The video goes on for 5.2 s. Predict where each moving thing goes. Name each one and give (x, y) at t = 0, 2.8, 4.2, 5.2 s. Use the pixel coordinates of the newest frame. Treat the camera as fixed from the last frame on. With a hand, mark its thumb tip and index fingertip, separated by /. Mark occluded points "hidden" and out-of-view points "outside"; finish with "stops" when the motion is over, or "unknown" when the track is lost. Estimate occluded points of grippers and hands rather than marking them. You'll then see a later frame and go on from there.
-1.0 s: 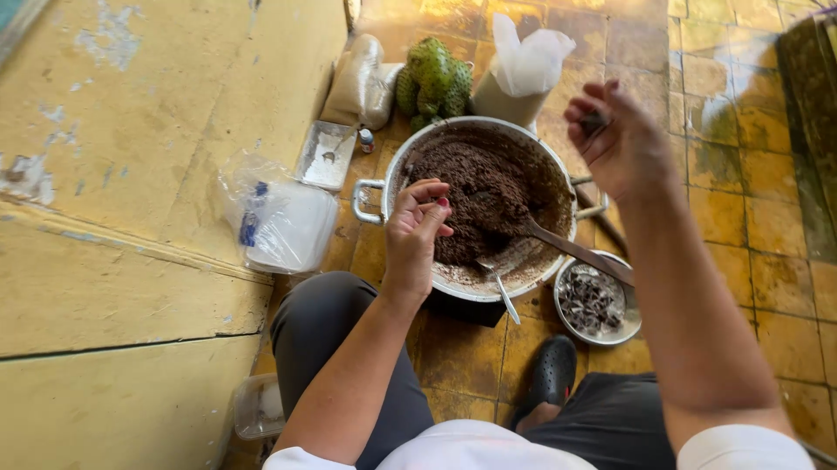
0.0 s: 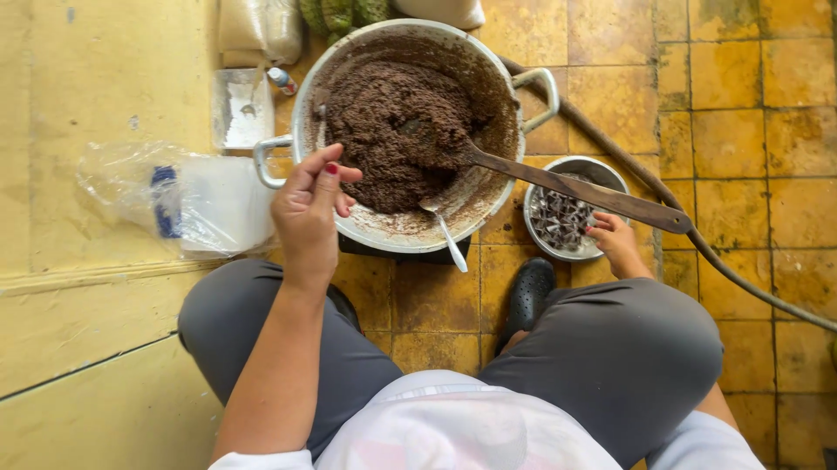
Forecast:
metal spoon: (445, 234) (445, 234) (398, 210) (399, 214)
left hand: (334, 169)/(339, 150) (127, 333)/(120, 327) (217, 118)/(222, 104) (213, 121)/(210, 102)
right hand: (589, 231)/(593, 214) (511, 232)/(485, 215) (427, 236)/(399, 220) (416, 230)/(403, 223)

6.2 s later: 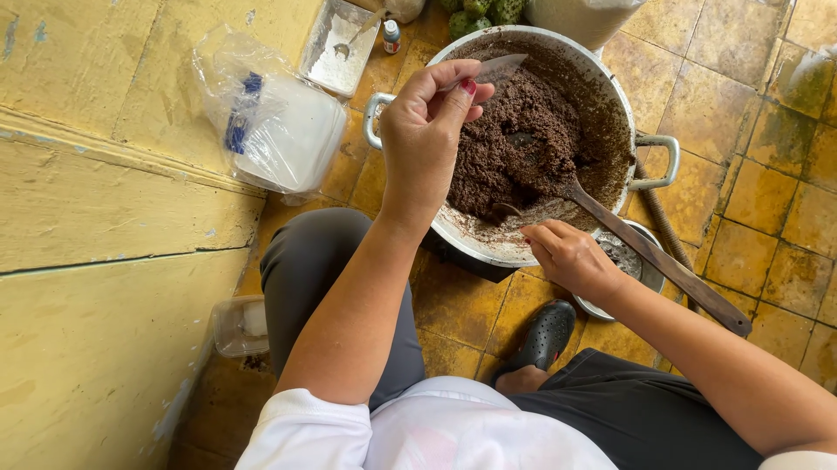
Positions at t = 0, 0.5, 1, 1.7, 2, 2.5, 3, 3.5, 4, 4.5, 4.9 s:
metal spoon: (523, 219) (518, 225) (512, 238) (517, 239) (532, 233) (539, 227) (705, 159) (623, 151) (599, 165) (594, 165) (606, 149)
clear plastic sweet wrapper: (497, 69) (496, 72) (499, 76) (505, 64) (491, 63) (495, 67) (533, 101) (554, 136) (544, 136) (535, 132) (535, 126)
left hand: (469, 89)/(477, 69) (473, 88)/(480, 74) (475, 93)/(480, 77) (483, 95)/(473, 47) (473, 103)/(461, 47) (474, 99)/(483, 64) (520, 132)/(529, 94) (546, 151)/(540, 120) (534, 148)/(526, 114) (524, 143)/(514, 109) (520, 139)/(510, 102)
right hand: (532, 243)/(526, 231) (527, 252)/(522, 243) (533, 259)/(517, 243) (528, 262)/(522, 254) (546, 240)/(539, 232) (562, 223)/(549, 224) (754, 193)/(745, 173) (656, 227)/(648, 210) (620, 239)/(609, 213) (604, 238)/(601, 210) (621, 235)/(622, 197)

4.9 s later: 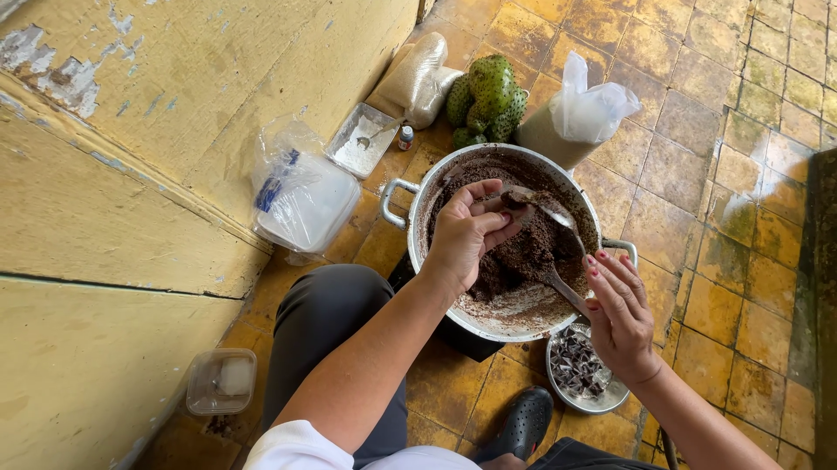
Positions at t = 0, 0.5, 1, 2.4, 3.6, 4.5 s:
metal spoon: (572, 227) (569, 224) (565, 224) (502, 337) stops
clear plastic sweet wrapper: (515, 205) (518, 213) (519, 208) (519, 206) (553, 265) (568, 269)
left hand: (503, 214)/(496, 185) (508, 225)/(510, 189) (509, 221)/(495, 178) (497, 211)/(502, 184) (536, 256)/(551, 226) (566, 284)/(571, 255)
right hand: (586, 298)/(585, 266) (598, 295)/(592, 260) (592, 292)/(588, 258) (501, 382)/(490, 323) (576, 278)/(566, 258) (595, 284)/(587, 247)

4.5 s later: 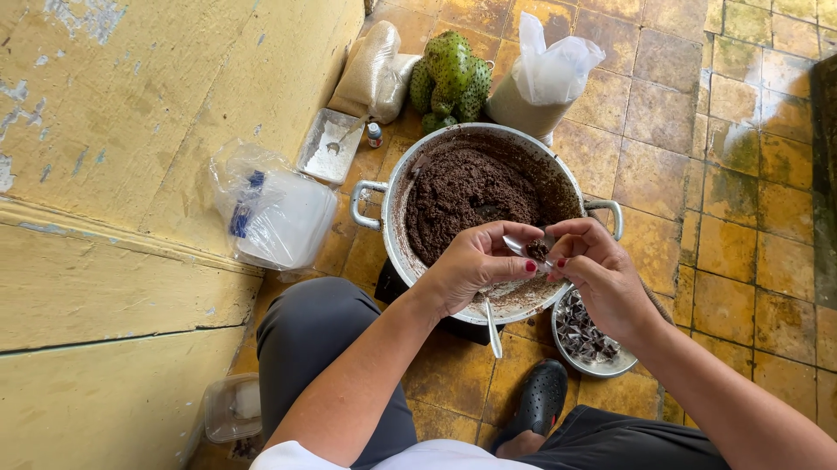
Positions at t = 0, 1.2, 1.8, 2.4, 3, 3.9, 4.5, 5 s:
clear plastic sweet wrapper: (534, 252) (540, 250) (544, 259) (555, 272) (545, 267) (508, 225) (498, 224) (496, 246)
left hand: (530, 269)/(534, 237) (526, 250)/(525, 230) (532, 265)/(538, 246) (542, 280)/(551, 258) (544, 280)/(550, 255) (493, 209)/(513, 198) (478, 206)/(488, 196) (480, 230)/(484, 225)
right hand: (564, 263)/(552, 225) (554, 258)/(553, 252) (558, 264)/(546, 223) (570, 271)/(528, 230) (559, 265)/(533, 226) (515, 221)/(519, 210) (511, 207)/(513, 210) (512, 228)/(510, 232)

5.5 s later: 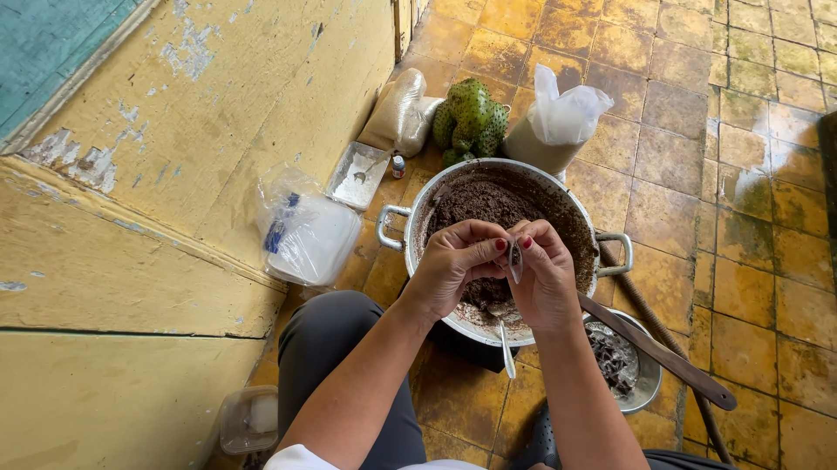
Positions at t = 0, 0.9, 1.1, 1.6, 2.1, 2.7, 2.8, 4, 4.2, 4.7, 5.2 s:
clear plastic sweet wrapper: (515, 257) (503, 239) (502, 240) stops
left hand: (500, 243)/(502, 239) (488, 233)/(492, 225) (487, 234)/(490, 225) (494, 239)/(496, 230) (500, 244)/(502, 235) (494, 241)/(500, 234) (493, 239)/(497, 224) (500, 246)/(501, 236) stops
right hand: (527, 238)/(527, 244) (510, 250)/(512, 235) (510, 250)/(512, 235) (515, 245)/(516, 241) (518, 245)/(520, 243) (545, 242)/(523, 228) (523, 236)/(507, 221) (520, 244)/(520, 242) (518, 246)/(516, 242) stops

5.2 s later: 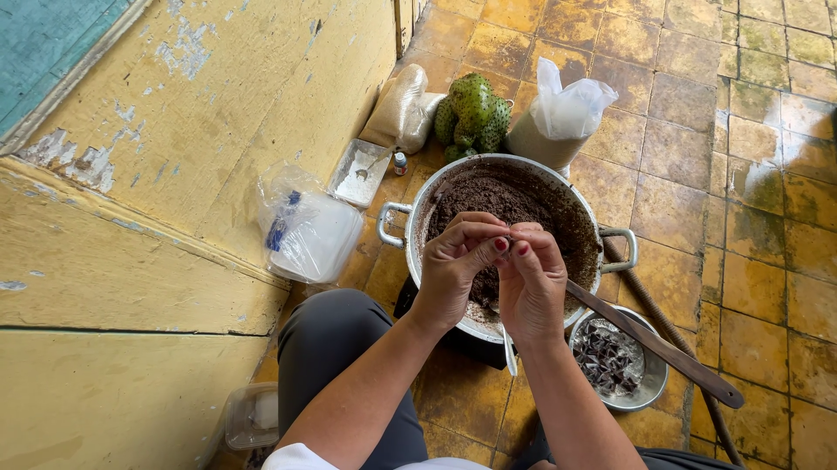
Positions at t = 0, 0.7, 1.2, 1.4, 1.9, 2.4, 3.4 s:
clear plastic sweet wrapper: (510, 239) (514, 242) (515, 245) (516, 245) (514, 243) (514, 240) (674, 202)
left hand: (501, 238)/(504, 230) (506, 243)/(510, 233) (512, 246)/(513, 232) (510, 247)/(511, 237) (511, 247)/(511, 238) (510, 239)/(512, 229) (470, 232)/(474, 214)
right hand: (524, 239)/(517, 235) (524, 240)/(523, 238) (524, 244)/(521, 239) (523, 246)/(521, 241) (523, 245)/(519, 242) (523, 242)/(516, 236) (688, 178)/(668, 177)

